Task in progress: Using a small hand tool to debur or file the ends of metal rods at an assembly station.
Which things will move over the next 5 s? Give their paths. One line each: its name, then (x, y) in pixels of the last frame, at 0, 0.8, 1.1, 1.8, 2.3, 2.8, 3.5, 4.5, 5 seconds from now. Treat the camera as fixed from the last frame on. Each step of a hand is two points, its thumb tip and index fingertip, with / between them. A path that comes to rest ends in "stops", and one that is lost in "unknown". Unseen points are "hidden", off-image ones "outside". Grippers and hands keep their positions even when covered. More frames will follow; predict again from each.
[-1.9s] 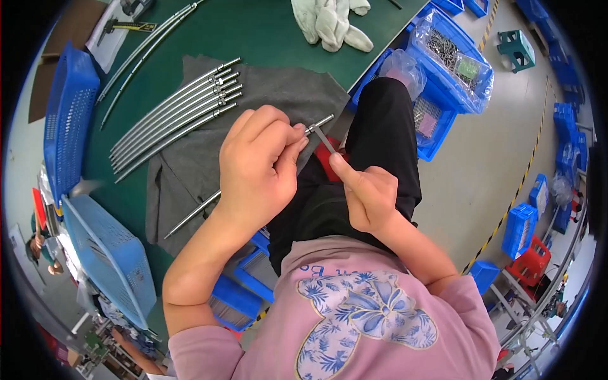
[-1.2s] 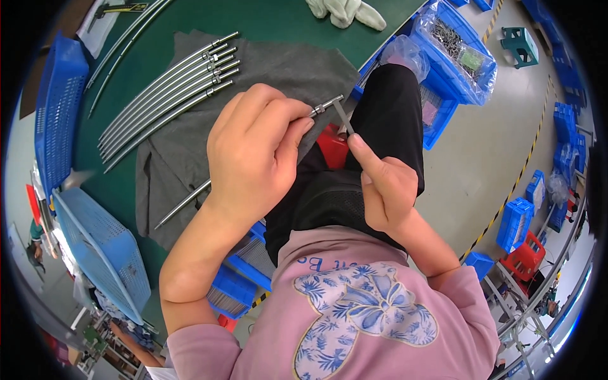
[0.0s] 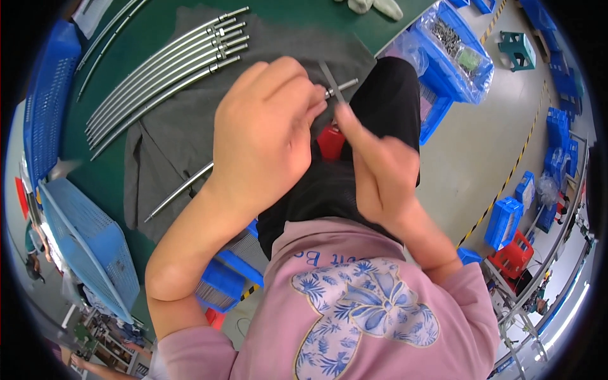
steel rod with collar: (330, 93) (331, 92) (329, 95) (329, 92) (326, 92) (328, 91) (195, 179) (117, 56) (113, 38)
steel rod with collar: (157, 54) (157, 54) (157, 54) (157, 54) (157, 54) (157, 54) (157, 54) (157, 54) (193, 32)
small flat metal file: (333, 85) (340, 95) (329, 84) (334, 102) (333, 115) hidden hidden outside outside
white work glove: (372, 6) (372, 6) (372, 6) (372, 6) (372, 6) (372, 6) (356, 26) outside outside
left hand: (312, 109)/(311, 106) (315, 108)/(311, 106) (307, 110)/(306, 107) (309, 103)/(305, 99) (306, 105)/(301, 101) (306, 104)/(305, 98) (312, 107)/(310, 101) outside (195, 33)/(198, 29)
right hand: (357, 152)/(340, 108) (361, 160)/(346, 115) (344, 145)/(332, 104) (349, 155)/(334, 117) (347, 164)/(335, 132) outside (345, 62)/(366, 64) outside outside

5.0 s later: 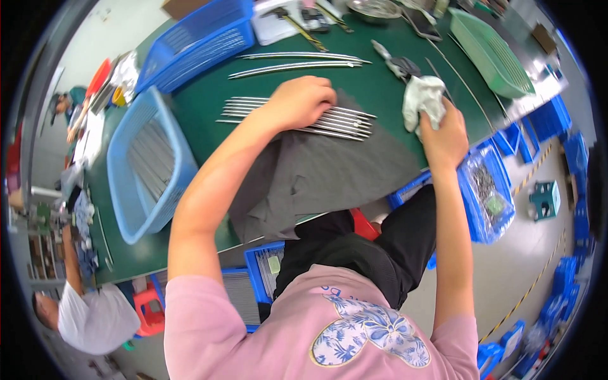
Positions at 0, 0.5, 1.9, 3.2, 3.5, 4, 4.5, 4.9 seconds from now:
steel rod with collar: (334, 108) (352, 94) (374, 183) (388, 190) stops
small flat metal file: (440, 81) (452, 103) (395, 193) (384, 196) (384, 192) (384, 189) (386, 188) (386, 195)
left hand: (327, 107)/(329, 106) (343, 95)/(348, 86) (342, 191)/(362, 170) (368, 197)/(373, 191) (368, 198)/(370, 195) (369, 200)/(372, 196) (369, 197)/(369, 194) (371, 196)/(371, 192)
right hand: (423, 111)/(443, 100) (441, 107)/(452, 101) (391, 217)/(384, 224) (380, 216)/(376, 233) (378, 218)/(376, 237) (383, 212)/(379, 234) (378, 208)/(376, 226) (379, 210)/(376, 225)

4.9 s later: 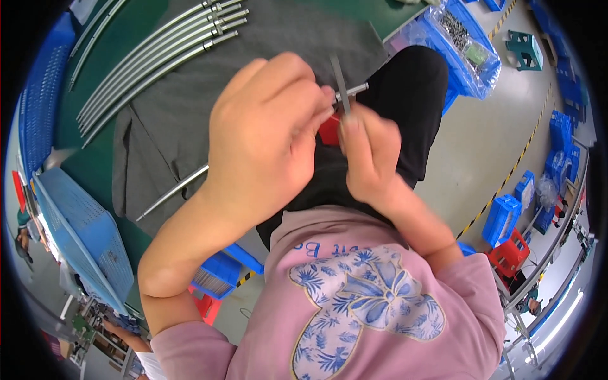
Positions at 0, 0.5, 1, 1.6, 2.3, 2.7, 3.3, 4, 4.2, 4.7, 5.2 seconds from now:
steel rod with collar: (338, 96) (339, 99) (341, 101) (336, 99) (305, 110) (307, 105) (310, 110) (305, 109) (304, 103) (299, 102) (292, 105)
small flat metal file: (341, 86) (342, 83) (350, 103) (330, 72) (342, 106) (330, 71) (346, 110) (325, 68) (324, 66) (319, 67) (353, 116)
left hand: (317, 103)/(313, 102) (320, 111)/(317, 111) (319, 109)/(315, 109) (314, 112)/(311, 110) (298, 144)/(295, 64) (271, 124)/(289, 64) (274, 125)/(292, 67) (253, 129)/(291, 62) (252, 124)/(290, 56) (241, 127)/(290, 55) (247, 133)/(288, 54)
right hand: (340, 114)/(345, 135) (344, 119)/(348, 140) (355, 129)/(360, 157) (342, 110)/(345, 137) (348, 133)/(354, 156) (341, 117)/(347, 141) (345, 137)/(348, 158) (334, 112)/(339, 136) (336, 107)/(340, 132) (326, 105)/(336, 128) (360, 145)/(363, 163)

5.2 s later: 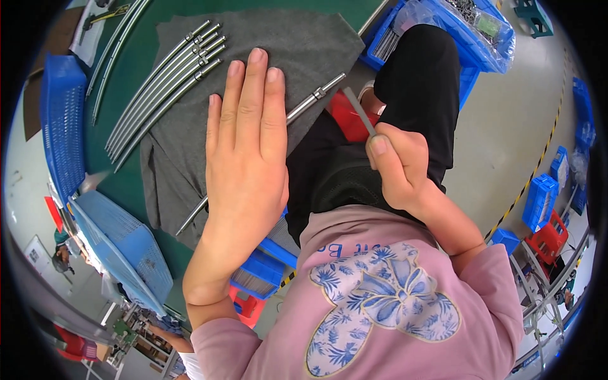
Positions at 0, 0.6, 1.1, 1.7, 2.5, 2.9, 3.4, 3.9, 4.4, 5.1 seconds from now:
steel rod with collar: (295, 113) (295, 116) (299, 115) (302, 117) (299, 117) (291, 119) (295, 125) (303, 129) (315, 110) (307, 107)
small flat metal file: (360, 112) (322, 98) (310, 75) (331, 100) (319, 92) (374, 134) (398, 61) (434, 53) (395, 33) (447, 21)
white work glove: outside outside outside outside outside outside outside outside (324, 1) outside
left hand: (259, 144)/(277, 67) (260, 142)/(276, 70) (269, 136)/(278, 73) (273, 136)/(283, 76) (266, 138)/(280, 73) (256, 150)/(276, 70) (263, 149)/(278, 74) (276, 137)/(280, 81) (284, 137)/(291, 77) (282, 149)/(284, 70)
right hand: (371, 141)/(378, 158) (344, 128)/(349, 154) (333, 108)/(342, 133) (337, 123)/(343, 141) (337, 118)/(344, 137) (379, 155)/(385, 172) (362, 101)/(371, 117) (372, 40)/(401, 64) (336, 82)/(365, 69) (380, 26)/outside

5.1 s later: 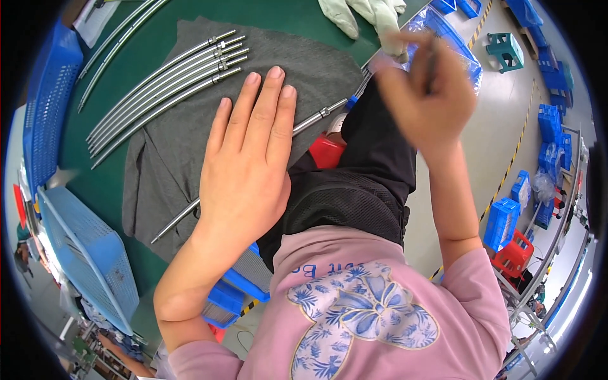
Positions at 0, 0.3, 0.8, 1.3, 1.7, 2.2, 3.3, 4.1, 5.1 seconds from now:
steel rod with collar: (300, 127) (300, 134) (311, 128) (308, 118) (305, 121) (309, 123) (311, 122) (306, 120) (303, 112)
small flat metal file: (432, 65) (373, 79) (377, 82) (363, 67) (332, 114) (327, 119) (319, 105) (311, 97) (309, 100)
left hand: (268, 166)/(287, 90) (262, 168)/(292, 89) (276, 152)/(299, 100) (278, 149)/(297, 96) (271, 146)/(295, 88) (281, 145)/(295, 91) (265, 149)/(297, 92) (255, 151)/(294, 89) (271, 145)/(292, 89)
right hand: (376, 64)/(390, 40) (351, 116)/(349, 98) (374, 118)/(367, 136) (342, 95)/(349, 108) (342, 147)/(337, 165) (334, 148)/(339, 161) (334, 138)/(340, 156) (317, 131)/(323, 147) (322, 132)/(334, 147)

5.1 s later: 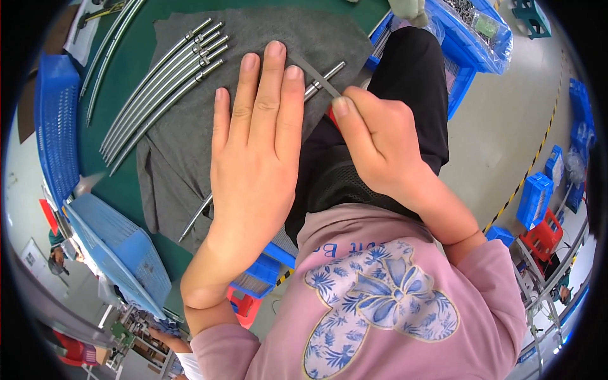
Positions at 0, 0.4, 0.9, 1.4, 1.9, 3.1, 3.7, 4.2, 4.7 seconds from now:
steel rod with collar: (310, 91) (312, 96) (306, 106) (305, 97) (307, 100) (318, 104) (317, 98) stops
small flat metal file: (317, 76) (326, 88) (387, 43) (392, 16) (334, 80) (342, 100) (327, 75) (328, 79) (327, 82)
left hand: (280, 130)/(292, 69) (274, 139)/(296, 74) (274, 147)/(291, 61) (281, 143)/(299, 56) (267, 132)/(296, 55) (265, 142)/(298, 60) (262, 141)/(297, 58) stops
right hand: (336, 111)/(351, 126) (341, 115)/(355, 130) (343, 73)/(354, 70) (351, 29)/(367, 24) (350, 114)/(349, 127) (352, 128)/(350, 149) (344, 111)/(342, 140) stops

